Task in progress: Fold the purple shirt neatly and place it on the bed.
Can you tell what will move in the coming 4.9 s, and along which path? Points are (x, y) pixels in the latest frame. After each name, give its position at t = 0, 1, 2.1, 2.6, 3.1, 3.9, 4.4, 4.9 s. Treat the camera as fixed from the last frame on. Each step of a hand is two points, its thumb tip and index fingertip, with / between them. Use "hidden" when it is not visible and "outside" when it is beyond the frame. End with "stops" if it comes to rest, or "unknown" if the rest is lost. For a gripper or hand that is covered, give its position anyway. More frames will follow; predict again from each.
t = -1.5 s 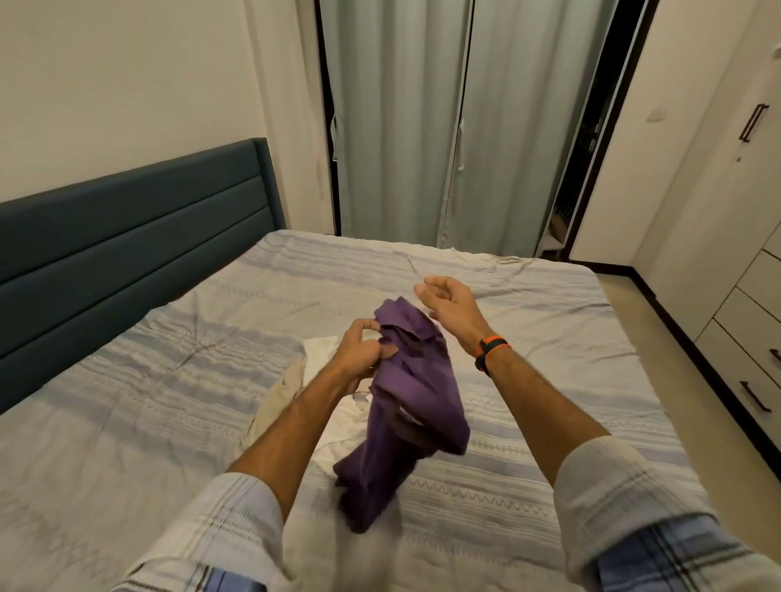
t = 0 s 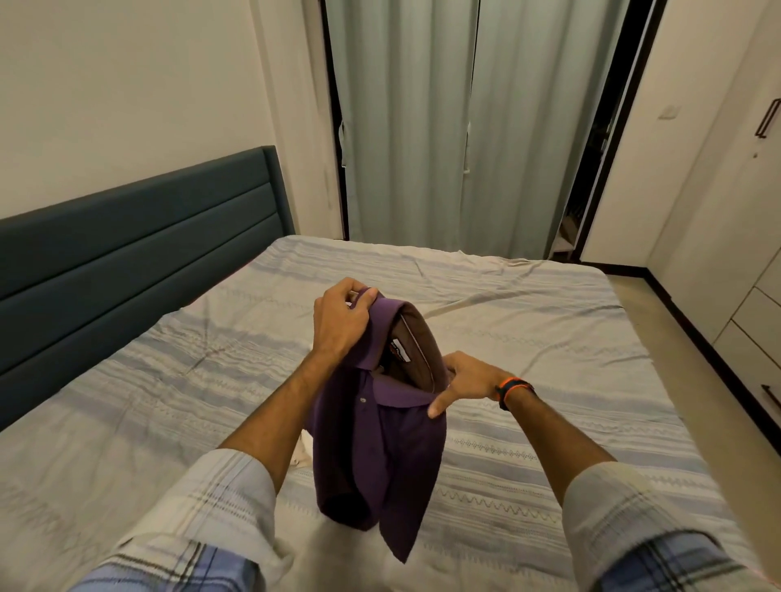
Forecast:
purple button-up shirt: (381, 433) (392, 392) (419, 386) (430, 369) (451, 360) (449, 429) (488, 362) (547, 326)
left hand: (372, 287)/(370, 294) (346, 280)/(324, 286) (341, 246)/(339, 260) (344, 232)/(348, 241) (363, 213)/(364, 208) (390, 339)/(387, 353) (443, 253)/(442, 270) (449, 229)/(455, 221)
right hand: (429, 415)/(421, 388) (478, 274)/(496, 286) (534, 281)/(539, 289) (557, 245)/(567, 256) (595, 217)/(599, 228) (543, 372)/(549, 384) (613, 280)/(613, 289) (670, 266)/(670, 272)

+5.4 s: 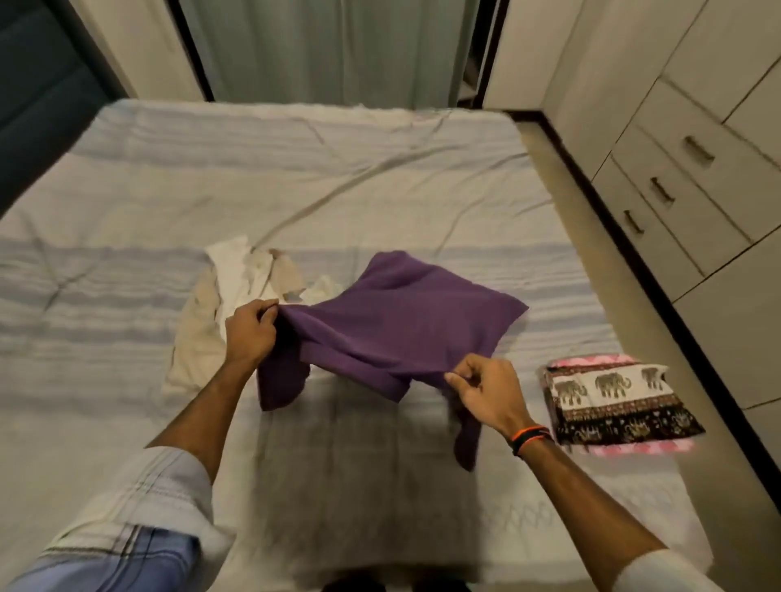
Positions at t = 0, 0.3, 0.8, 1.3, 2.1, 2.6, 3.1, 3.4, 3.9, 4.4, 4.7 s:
purple button-up shirt: (403, 323) (359, 370) (344, 397) (341, 401) (365, 409) (365, 415) (367, 418) (370, 421) (372, 426) (378, 432) (382, 436)
left hand: (271, 310)/(276, 304) (215, 387)/(222, 384) (189, 463)/(198, 460) (204, 505)/(210, 476) (360, 577)/(354, 586) (367, 559)/(364, 573) (401, 558)/(389, 568) (413, 573)/(405, 582) (435, 582)/(417, 585) outside outside
right hand: (449, 379)/(464, 387) (362, 465)/(373, 471) (303, 564)/(310, 564) (308, 564)/(310, 557) (439, 506)/(440, 491) (423, 494)/(436, 491) (456, 577)/(468, 576) (436, 530)/(443, 499) (453, 549)/(455, 539) (466, 552)/(466, 547) (474, 559)/(471, 554)

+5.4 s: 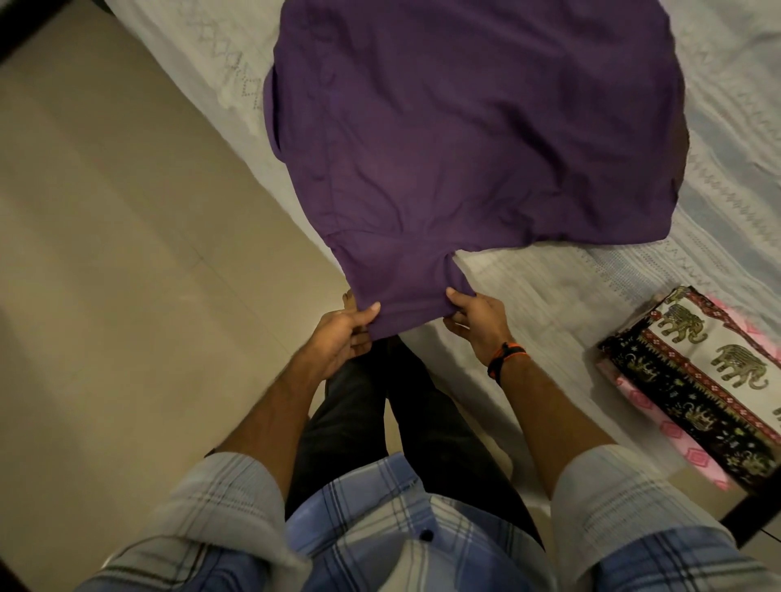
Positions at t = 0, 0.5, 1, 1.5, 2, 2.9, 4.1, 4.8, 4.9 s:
purple button-up shirt: (476, 122) (478, 92) (466, 59) (463, 48) (461, 49) (456, 65) (476, 51) (495, 60) (498, 62)
left hand: (383, 307)/(382, 314) (367, 228)/(365, 228) (333, 99)/(335, 99) (320, 52)/(325, 55) (328, 93)/(321, 96) (329, 186)/(313, 181) (401, 153)/(394, 145) (545, 163)/(541, 147) (556, 170)/(559, 147)
right hand: (446, 291)/(447, 294) (446, 207)/(445, 212) (412, 92)/(412, 101) (397, 51)/(396, 51) (401, 51)/(399, 44) (415, 167)/(423, 182) (450, 153)/(468, 151) (595, 191)/(616, 185) (597, 199)/(626, 187)

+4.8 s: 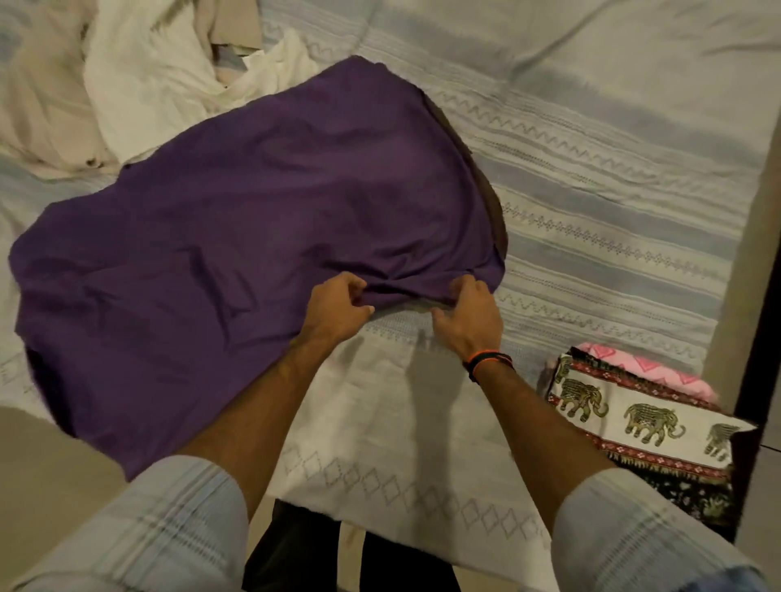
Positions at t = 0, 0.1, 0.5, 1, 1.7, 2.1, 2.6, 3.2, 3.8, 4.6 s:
purple button-up shirt: (262, 238) (266, 237) (269, 222) (269, 220) (275, 226) (279, 230) (277, 235) (273, 238) (273, 238) (283, 241)
left hand: (371, 309)/(361, 288) (387, 305)/(381, 276) (412, 263)/(401, 267) (407, 267)/(396, 266) (382, 267)/(373, 264) (371, 270)/(368, 259) (377, 323)/(380, 270) (384, 326)/(383, 266) (388, 327)/(383, 268) (277, 370)/(234, 323)
right hand: (435, 309)/(453, 290) (444, 309)/(465, 284) (478, 265)/(478, 259) (471, 234)/(484, 235) (485, 219)/(496, 217) (481, 224)/(478, 222) (469, 237)/(477, 214) (464, 219)/(468, 210) (457, 258)/(465, 219) (355, 322)/(363, 277)

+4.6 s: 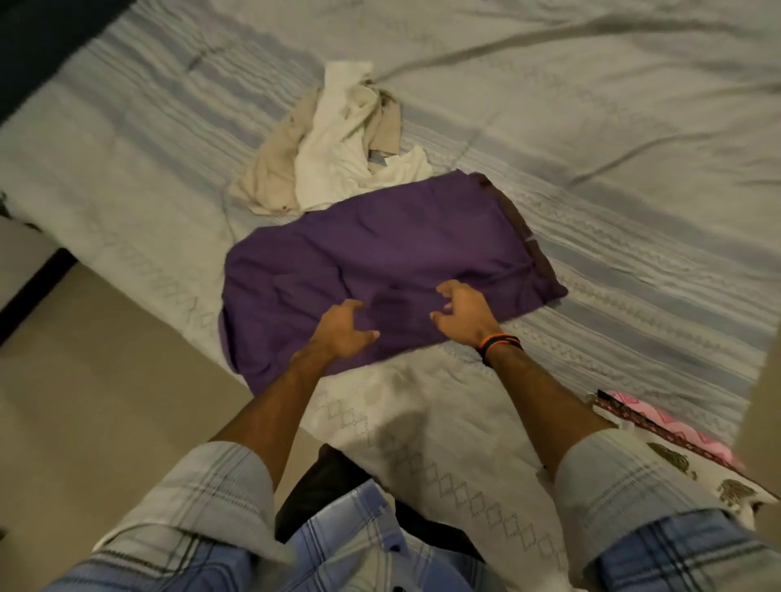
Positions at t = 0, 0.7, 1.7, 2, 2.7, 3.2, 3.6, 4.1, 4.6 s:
purple button-up shirt: (384, 271) (384, 271) (370, 279) (382, 282) (355, 270) (349, 262) (352, 261) (344, 260) (359, 273)
left hand: (380, 334)/(357, 305) (239, 286)/(232, 277) (245, 253)/(242, 269) (266, 284)/(260, 275) (240, 217)/(233, 215) (245, 202)/(236, 195) (248, 194)/(246, 187) (236, 204)/(231, 191) (235, 297)/(236, 281)
right hand: (431, 316)/(440, 291) (293, 270)/(304, 255) (286, 268)/(300, 259) (302, 260)/(315, 236) (267, 195)/(284, 178) (288, 188)/(284, 177) (282, 171)/(282, 168) (282, 181)/(273, 169) (302, 297)/(283, 286)

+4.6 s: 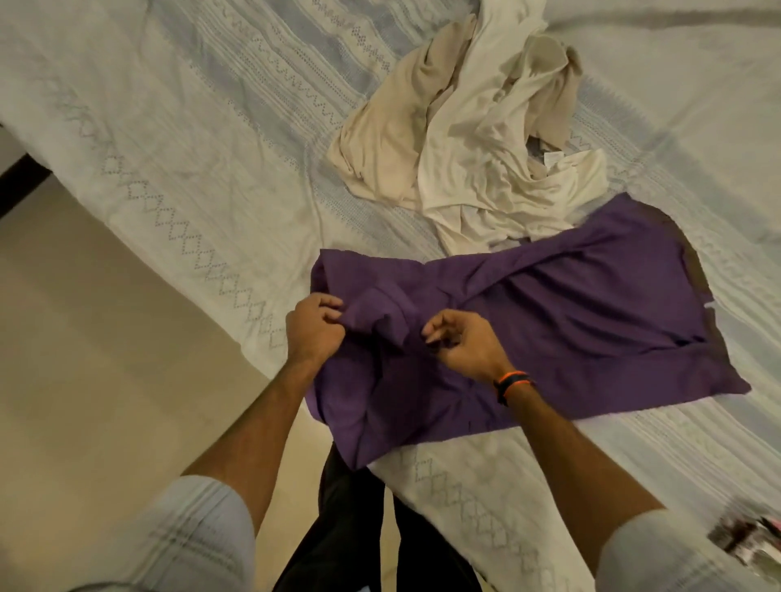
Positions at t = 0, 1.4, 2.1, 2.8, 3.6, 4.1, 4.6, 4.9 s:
purple button-up shirt: (519, 332) (515, 351) (516, 348) (516, 345) (524, 363) (553, 354) (550, 338) (538, 340)
left hand: (340, 331)/(342, 308) (361, 412)/(343, 407) (362, 430)/(350, 425) (359, 373)/(330, 304) (483, 344)/(461, 302) (593, 320)/(577, 286) (602, 304)/(604, 275) (601, 327)/(607, 292)
right hand: (442, 355)/(427, 341) (419, 401)/(417, 387) (440, 405)/(461, 399) (406, 346)/(441, 285) (517, 336)/(540, 310) (637, 305)/(653, 301) (658, 253)/(660, 264) (664, 277)/(676, 288)

